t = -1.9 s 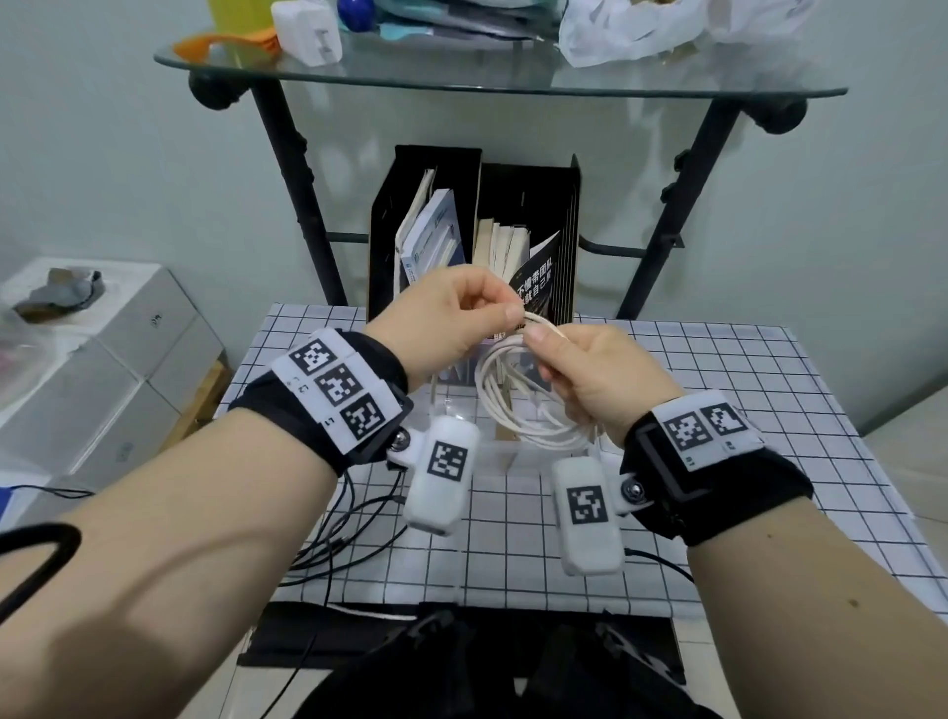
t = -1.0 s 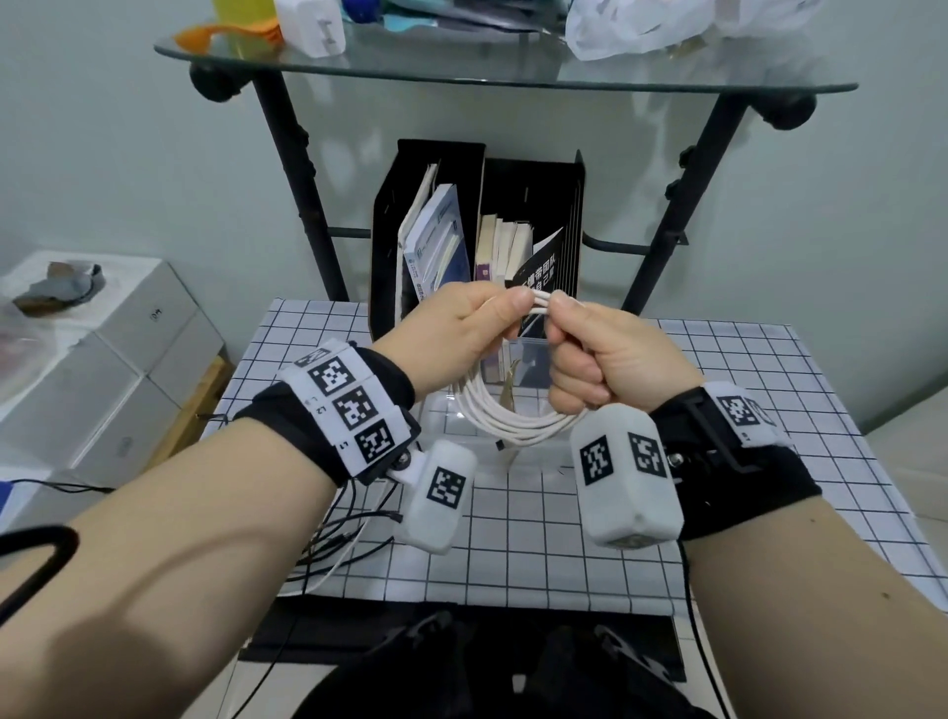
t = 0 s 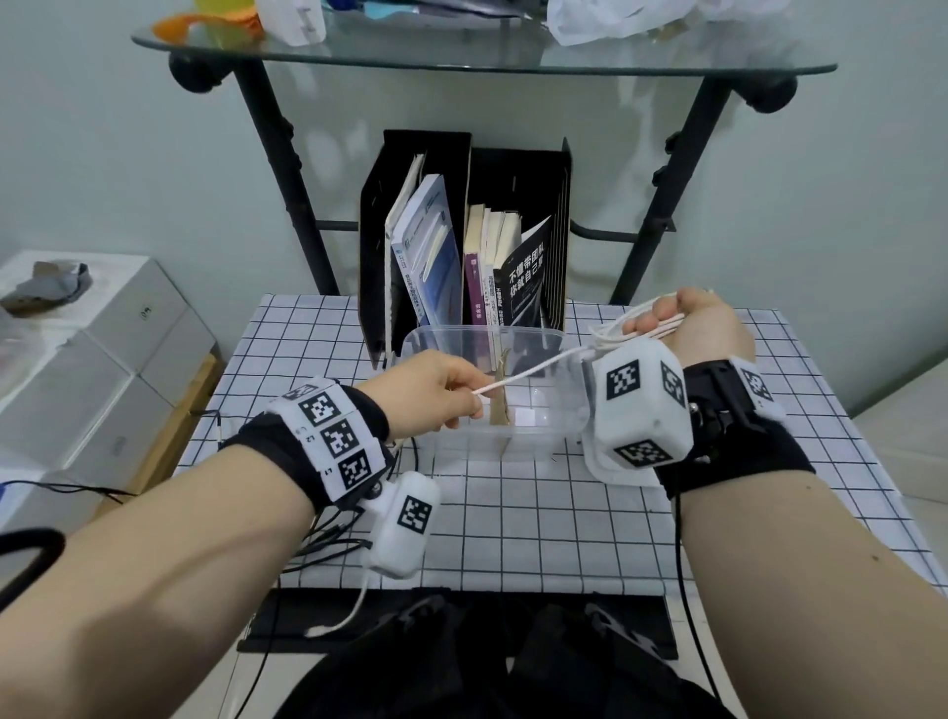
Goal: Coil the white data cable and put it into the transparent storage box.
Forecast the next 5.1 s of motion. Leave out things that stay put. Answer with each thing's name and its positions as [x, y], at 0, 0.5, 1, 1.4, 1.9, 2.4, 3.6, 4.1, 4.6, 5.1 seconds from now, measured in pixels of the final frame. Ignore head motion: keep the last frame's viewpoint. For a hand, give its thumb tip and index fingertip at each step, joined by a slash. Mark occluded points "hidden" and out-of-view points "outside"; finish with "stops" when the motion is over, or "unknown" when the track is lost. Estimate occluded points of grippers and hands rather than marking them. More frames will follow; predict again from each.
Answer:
white data cable: [622, 329] [593, 324] [516, 389] [507, 372] [503, 363] [492, 405] [530, 329] [536, 309] [520, 300] [483, 264]
left hand: [483, 401]/[504, 391] [564, 360]/[573, 365] [536, 338]/[524, 321] [498, 284]/[509, 321] [500, 264]/[506, 321] [520, 287]/[511, 345] [473, 282]/[502, 323] [496, 303]/[502, 326] [479, 296]/[486, 312] [445, 267]/[455, 277]
right hand: [668, 302]/[677, 314] [587, 295]/[583, 301] [520, 283]/[508, 357] [539, 288]/[542, 341] [550, 274]/[541, 328] [517, 305]/[535, 348] [572, 271]/[575, 311] [585, 276]/[573, 318] [536, 300]/[521, 307] [478, 388]/[474, 382]

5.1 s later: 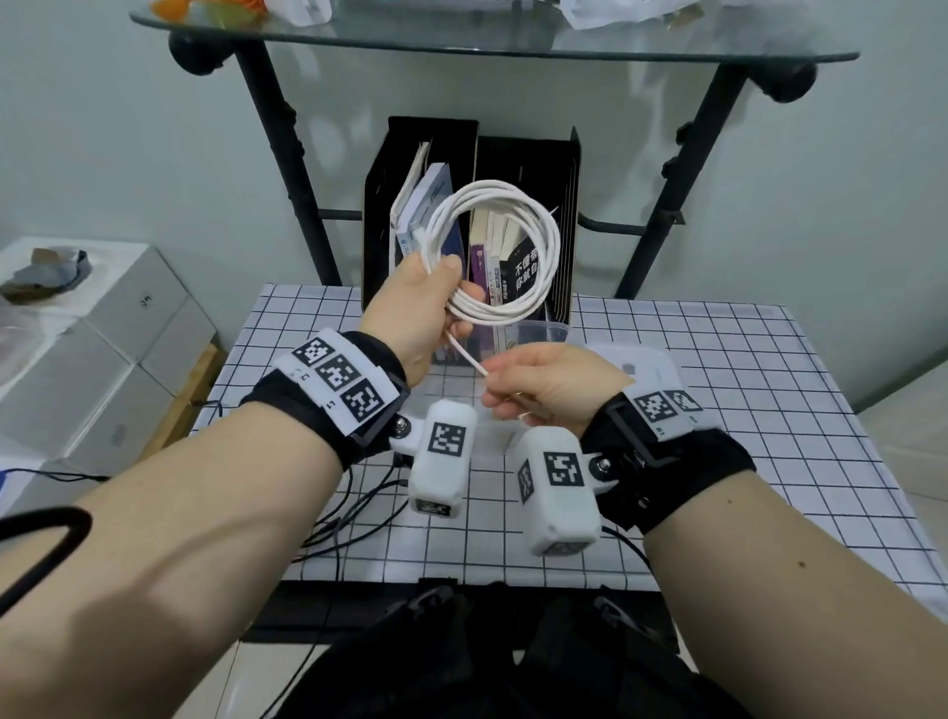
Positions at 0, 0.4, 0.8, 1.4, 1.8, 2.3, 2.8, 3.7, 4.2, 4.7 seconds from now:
white data cable: [492, 255] [481, 306] [503, 344] [524, 340] [522, 324] [509, 314] [529, 329] [482, 292] [478, 280] [471, 292]
left hand: [452, 258]/[463, 268] [451, 299]/[459, 308] [480, 323]/[487, 338] [505, 317]/[511, 337] [489, 305]/[498, 323] [477, 307]/[486, 324] [497, 316]/[505, 331] [451, 290]/[461, 302] [441, 284]/[449, 286] [431, 290]/[441, 295]
right hand: [484, 382]/[480, 375] [525, 336]/[527, 330] [526, 331]/[551, 318] [535, 362]/[544, 359] [538, 326]/[583, 301] [556, 312]/[527, 332] [544, 347]/[540, 327] [533, 363]/[529, 371] [507, 372]/[510, 381] [548, 376]/[548, 393]

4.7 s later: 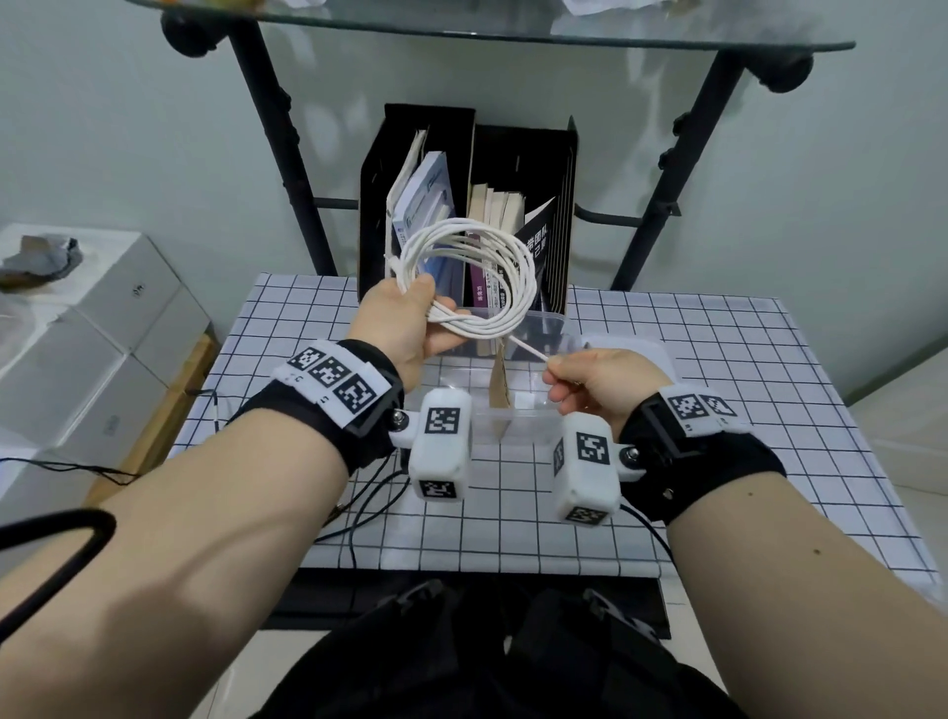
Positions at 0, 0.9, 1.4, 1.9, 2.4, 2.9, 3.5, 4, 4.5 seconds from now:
white data cable: [468, 279] [478, 304] [502, 306] [524, 308] [513, 318] [494, 338] [468, 335] [457, 320] [437, 313]
left hand: [428, 277]/[438, 282] [438, 297]/[446, 308] [465, 300]/[473, 307] [490, 302]/[499, 308] [476, 303]/[483, 319] [457, 323]/[464, 339] [422, 343]/[440, 338] [442, 303]/[449, 316] [453, 302]/[450, 328]
right hand: [544, 364]/[545, 381] [518, 347]/[524, 339] [515, 338]/[531, 339] [544, 340]/[541, 304] [535, 341]/[545, 324] [531, 345]/[526, 353] [497, 348]/[504, 350] [481, 330]/[483, 312] [456, 337]/[449, 327]

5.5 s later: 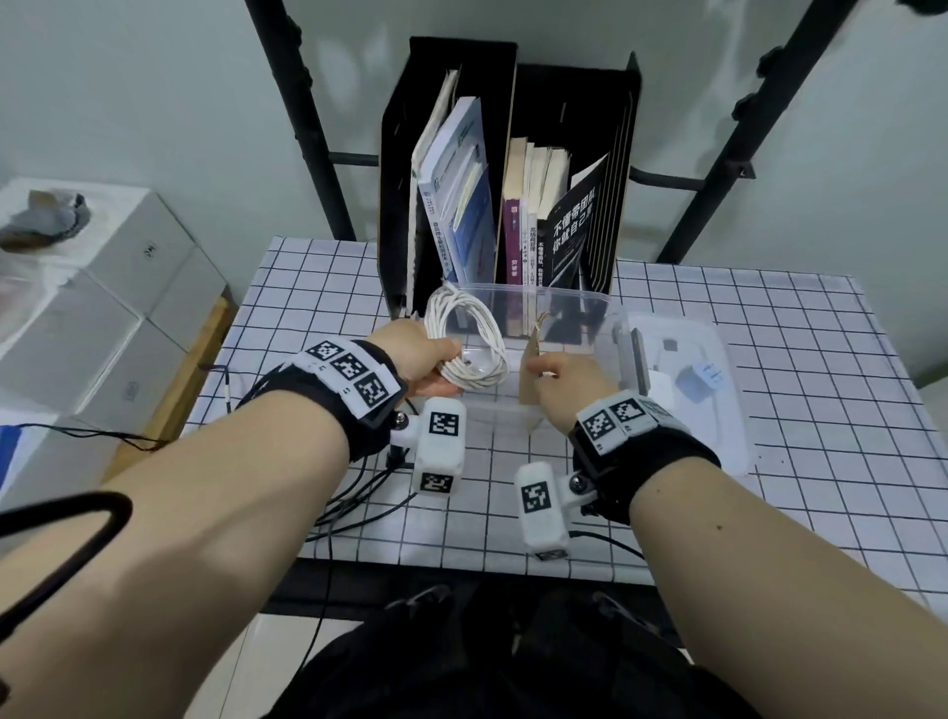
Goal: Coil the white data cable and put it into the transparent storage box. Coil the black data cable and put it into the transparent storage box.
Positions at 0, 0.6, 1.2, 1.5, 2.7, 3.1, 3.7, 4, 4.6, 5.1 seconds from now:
white data cable: [465, 338] [499, 361] [498, 368] [495, 367] [500, 377] [503, 379] [503, 375] [494, 370] stops
left hand: [458, 349]/[458, 361] [486, 363]/[474, 377] [487, 375]/[477, 385] [471, 362]/[463, 364] [478, 370]/[471, 374] [470, 375]/[464, 376] [475, 353]/[467, 360] [488, 339]/[503, 340] [355, 342]/[373, 328] [246, 419]/[251, 412]
right hand: [547, 376]/[523, 359] [549, 378]/[523, 366] [552, 383]/[526, 362] [554, 383]/[523, 365] [550, 378]/[525, 357] [546, 380]/[519, 356] [550, 375]/[518, 350] [551, 361]/[529, 338] [499, 325]/[473, 308] [378, 354]/[342, 343]

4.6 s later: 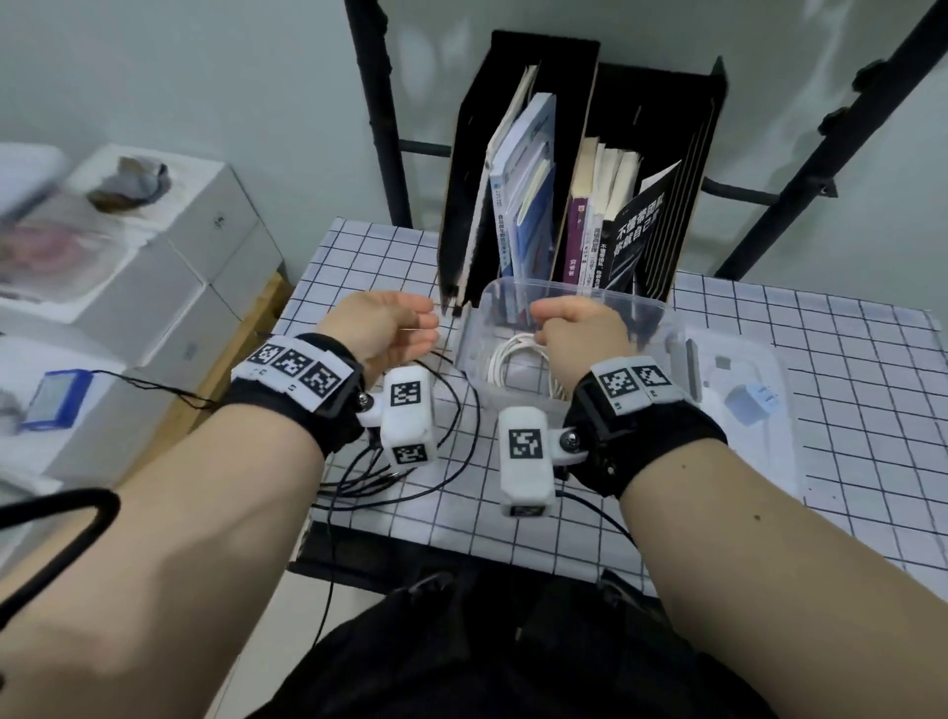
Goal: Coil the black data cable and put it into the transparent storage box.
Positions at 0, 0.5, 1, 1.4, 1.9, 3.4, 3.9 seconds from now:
black data cable: [407, 452] [407, 452] [309, 406] [314, 394] [314, 389] [645, 284] [684, 267]
left hand: [411, 324]/[429, 312] [301, 387]/[307, 381] [250, 411]/[262, 398] [269, 399]/[266, 382] [280, 379]/[283, 367] [608, 302]/[636, 310] [660, 264]/[683, 278]
right hand: [554, 321]/[529, 301] [432, 338]/[400, 324] [370, 374]/[342, 359] [368, 372]/[339, 355] [369, 358]/[343, 342] [749, 255]/[745, 252] [747, 305]/[725, 317]

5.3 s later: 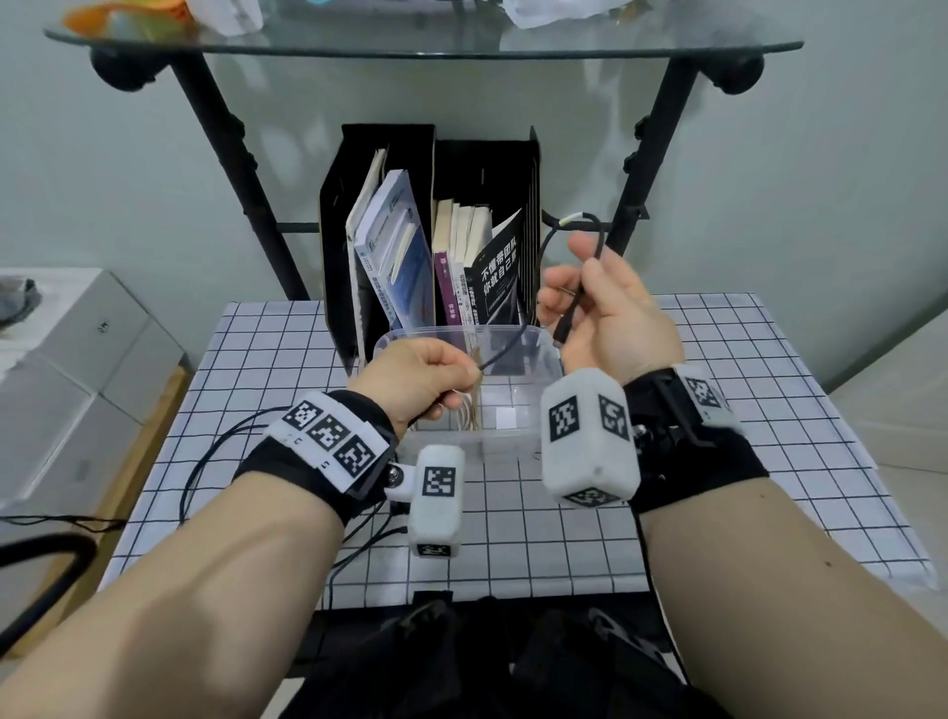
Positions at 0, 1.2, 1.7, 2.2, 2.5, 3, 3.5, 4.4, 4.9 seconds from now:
black data cable: [530, 304] [488, 369] [477, 386] [491, 364] [488, 362] [523, 308] [553, 301] [518, 358] [493, 398]
left hand: [472, 375]/[473, 374] [493, 334]/[485, 316] [487, 331]/[489, 340] [461, 313]/[485, 331] [444, 306]/[466, 320] [470, 352]/[494, 358] [442, 366]/[448, 372] [502, 410]/[524, 395] [505, 385]/[492, 352]
right hand: [581, 265]/[569, 242] [507, 323]/[488, 365] [505, 339]/[483, 366] [531, 306]/[524, 333] [523, 303]/[517, 331] [575, 270]/[565, 282] [621, 284]/[602, 273] [515, 300]/[493, 303] [485, 346]/[478, 377]

